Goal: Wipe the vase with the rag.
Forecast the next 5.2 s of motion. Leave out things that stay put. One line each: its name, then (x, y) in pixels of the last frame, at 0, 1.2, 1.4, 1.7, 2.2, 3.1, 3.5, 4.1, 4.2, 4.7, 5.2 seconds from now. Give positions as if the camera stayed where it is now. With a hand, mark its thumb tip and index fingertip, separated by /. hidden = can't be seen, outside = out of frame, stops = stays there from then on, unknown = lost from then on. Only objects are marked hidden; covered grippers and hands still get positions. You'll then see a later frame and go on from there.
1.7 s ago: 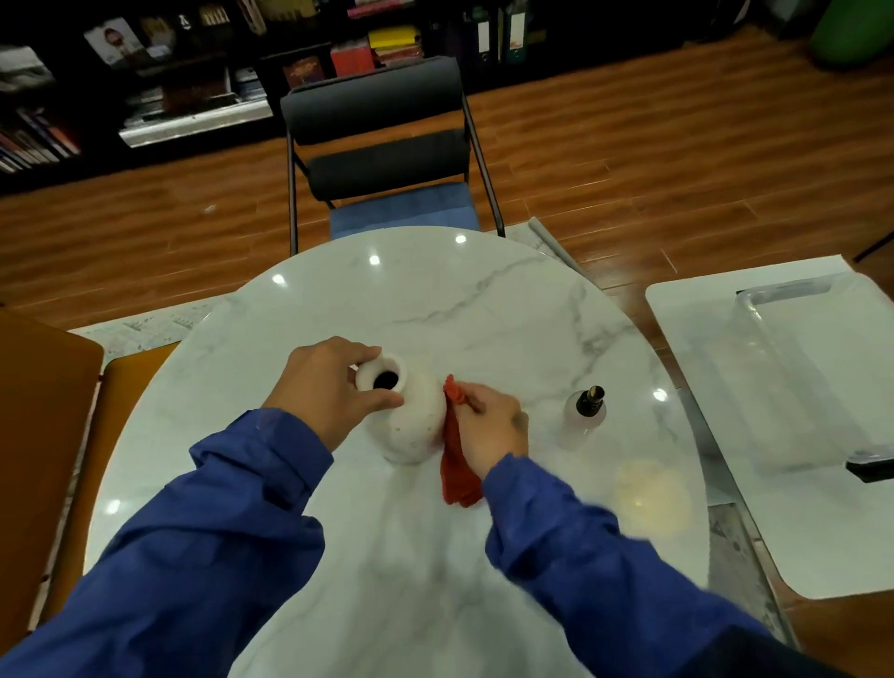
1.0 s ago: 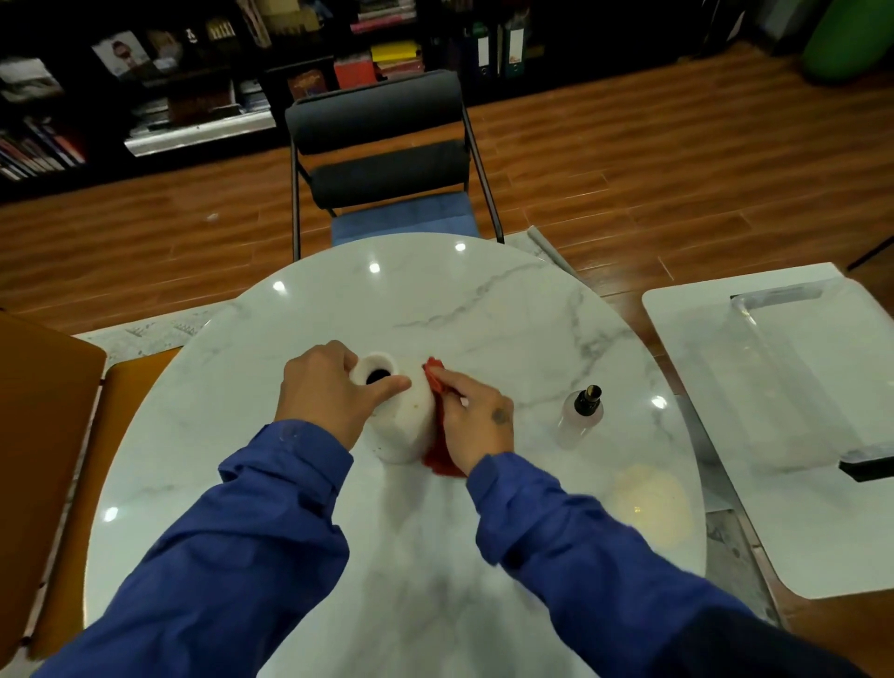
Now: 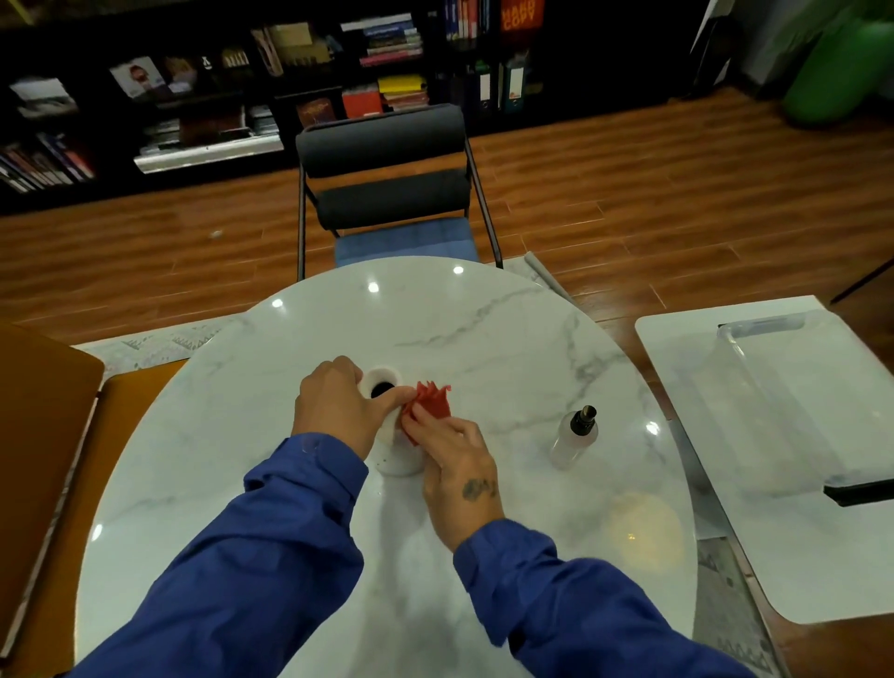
red rag: (426, 405) (447, 477) (453, 472) (453, 487) (433, 392) (476, 464) (437, 446) (422, 435) (423, 414) (423, 384) (426, 379)
left hand: (412, 380)/(359, 381) (410, 383)/(361, 379) (410, 382)/(360, 378) (410, 384)/(361, 381) (410, 380)/(361, 384) (386, 405)/(389, 359) (398, 388)/(368, 361) (399, 391)/(366, 364) stops
right hand: (430, 453)/(406, 413) (458, 428)/(444, 414) (455, 419)/(439, 412) (459, 435)/(442, 421) (428, 421)/(413, 393) (492, 424)/(486, 401) (447, 409)/(436, 398) (428, 428)/(413, 405) (428, 402)/(412, 383) (421, 416)/(400, 390) (433, 409)/(410, 385)

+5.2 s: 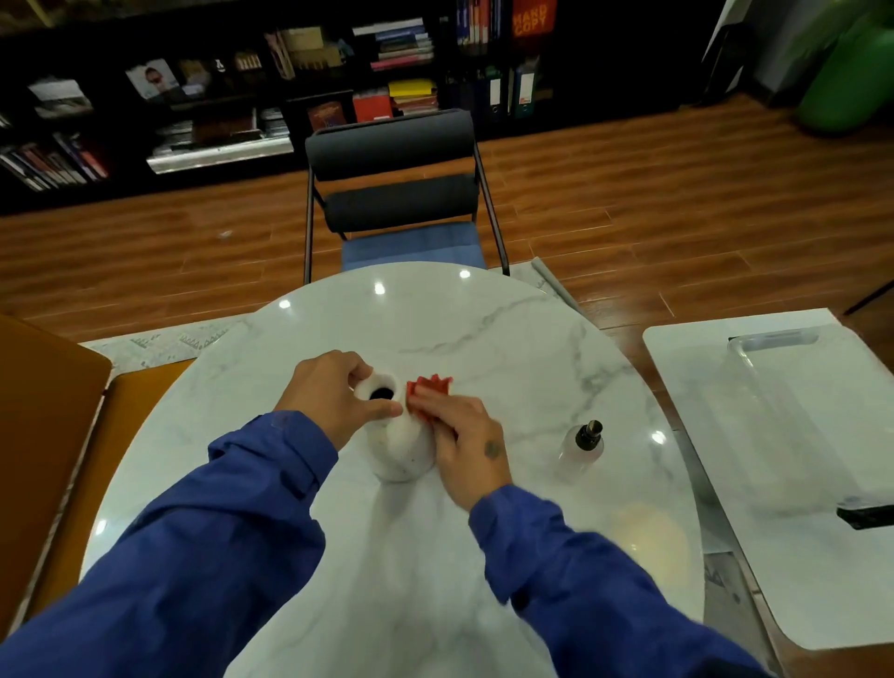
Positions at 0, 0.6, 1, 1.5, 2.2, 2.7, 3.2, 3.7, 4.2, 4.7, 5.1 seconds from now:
red rag: (429, 389) (431, 401) (424, 382) (443, 457) (395, 433) (403, 427) (416, 404) (422, 406) (421, 504) (429, 484) (419, 417)
right hand: (436, 420)/(413, 395) (434, 438)/(414, 407) (437, 390)/(422, 367) (465, 415)/(453, 400) (400, 468)/(382, 440) (404, 463)/(388, 432) (420, 429)/(404, 403) (434, 399)/(415, 375) (443, 458)/(436, 438) (446, 442)/(436, 418) (427, 459)/(402, 420)

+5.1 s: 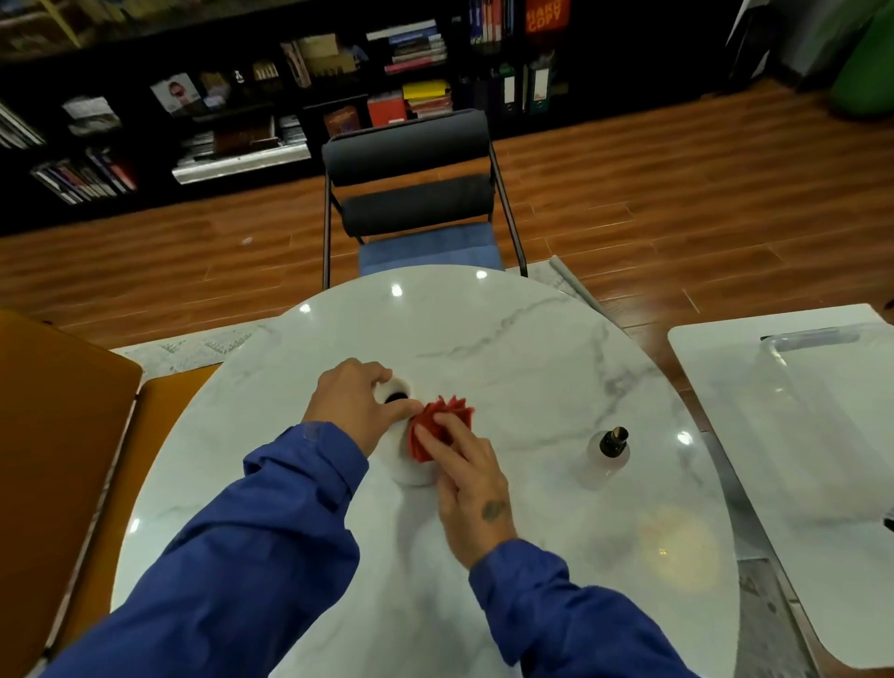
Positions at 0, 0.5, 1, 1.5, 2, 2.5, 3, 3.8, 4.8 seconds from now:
red rag: (439, 424) (438, 445) (496, 508) (478, 514) (438, 407) (433, 432) (488, 474) (433, 393) (445, 397)
left hand: (421, 399)/(387, 371) (420, 396)/(386, 369) (413, 420)/(400, 373) (408, 409)/(395, 361) (408, 406)/(399, 373) (410, 409)/(400, 374) (427, 403)/(399, 363) (419, 399)/(389, 392) (429, 408)/(387, 383)
right hand: (447, 467)/(421, 427) (450, 485)/(427, 440) (515, 465)/(502, 441) (485, 464)/(469, 443) (446, 442)/(425, 406) (440, 479)/(408, 438) (496, 439)/(493, 410) (451, 404)/(426, 374) (454, 421)/(437, 391)

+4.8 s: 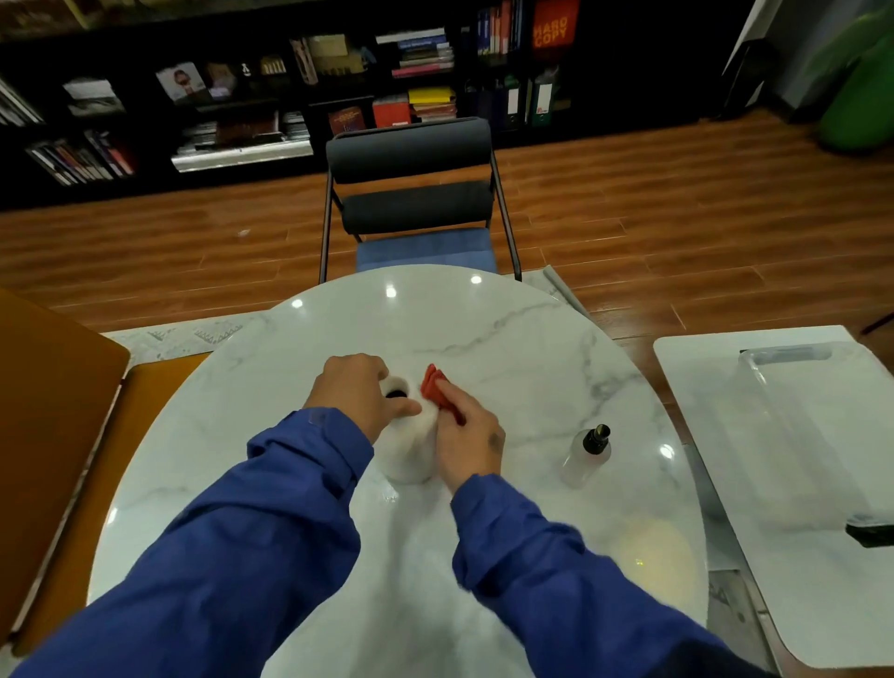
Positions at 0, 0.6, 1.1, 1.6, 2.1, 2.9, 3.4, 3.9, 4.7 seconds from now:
red rag: (437, 390) (426, 481) (424, 474) (474, 480) (424, 386) (439, 436) (450, 485) (447, 455) (421, 501)
left hand: (422, 399)/(381, 373) (413, 389)/(377, 383) (413, 390)/(375, 384) (395, 415)/(392, 360) (413, 405)/(383, 362) stops
right hand: (445, 414)/(429, 384) (446, 451)/(442, 413) (450, 442)/(442, 405) (482, 447)/(476, 415) (437, 414)/(418, 385) (449, 405)/(428, 378) (472, 454)/(465, 419) (447, 409)/(428, 388) (452, 468)/(447, 431)

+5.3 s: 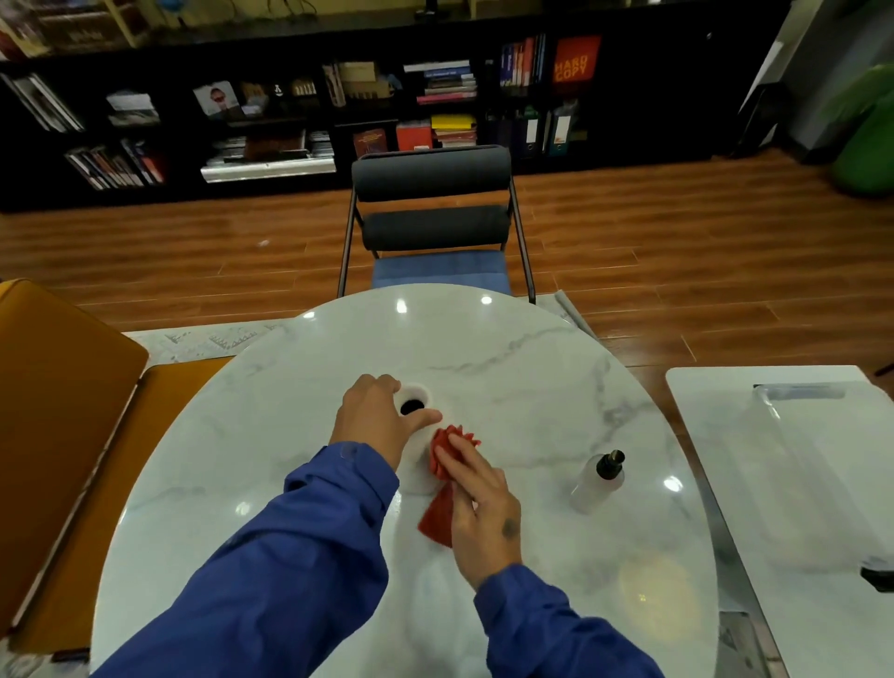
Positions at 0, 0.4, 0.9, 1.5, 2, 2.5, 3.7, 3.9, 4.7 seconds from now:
red rag: (446, 475) (467, 531) (447, 403) (429, 454) (453, 466) (459, 500) (447, 466) (465, 450) (450, 534)
left hand: (439, 409)/(395, 385) (426, 415)/(417, 369) (442, 414)/(416, 384) (440, 410)/(407, 383) stops
right hand: (459, 483)/(438, 448) (481, 495)/(482, 469) (458, 429)/(440, 397) (429, 489)/(408, 455) (468, 429)/(450, 400) (469, 465)/(460, 436) (454, 480)/(444, 439) (468, 417)/(441, 388) (466, 489)/(456, 475)

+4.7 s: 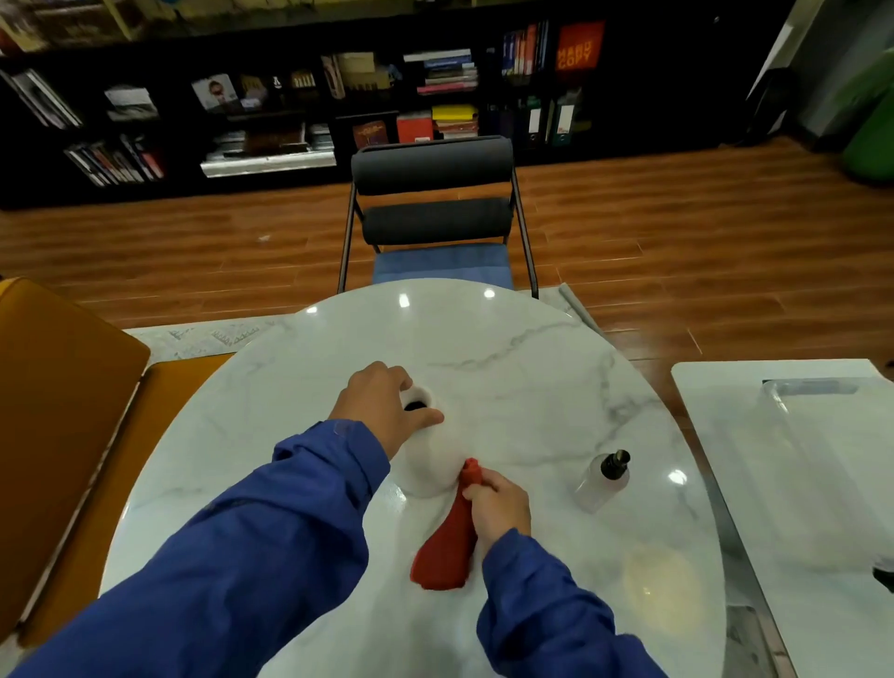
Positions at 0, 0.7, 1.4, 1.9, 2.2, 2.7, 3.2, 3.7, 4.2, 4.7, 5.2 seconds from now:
red rag: (451, 535) (464, 514) (436, 433) (429, 438) (449, 454) (443, 488) (414, 532) (363, 552) (277, 487) (344, 449) (344, 425)
white ceramic vase: (426, 450) (419, 454) (403, 448) (397, 445) (404, 448) (406, 449) (398, 442) (368, 457) (368, 457) (365, 450) (369, 442)
left hand: (442, 408)/(407, 381) (420, 391)/(378, 396) (397, 417)/(389, 375) (400, 418)/(391, 374) (399, 419)/(390, 378) (402, 418)/(388, 376) (401, 421)/(380, 377) (362, 517)/(359, 499) (287, 479)/(275, 492) (340, 441)/(358, 438) (345, 431)/(358, 416)
right hand: (467, 489)/(457, 475) (486, 481)/(471, 447) (447, 418)/(425, 390) (422, 468)/(405, 429) (437, 407)/(418, 390) (450, 438)/(437, 422) (423, 495)/(400, 463) (372, 508)/(353, 489) (430, 447)/(423, 429) (379, 445)/(397, 396) (383, 446)/(399, 396)

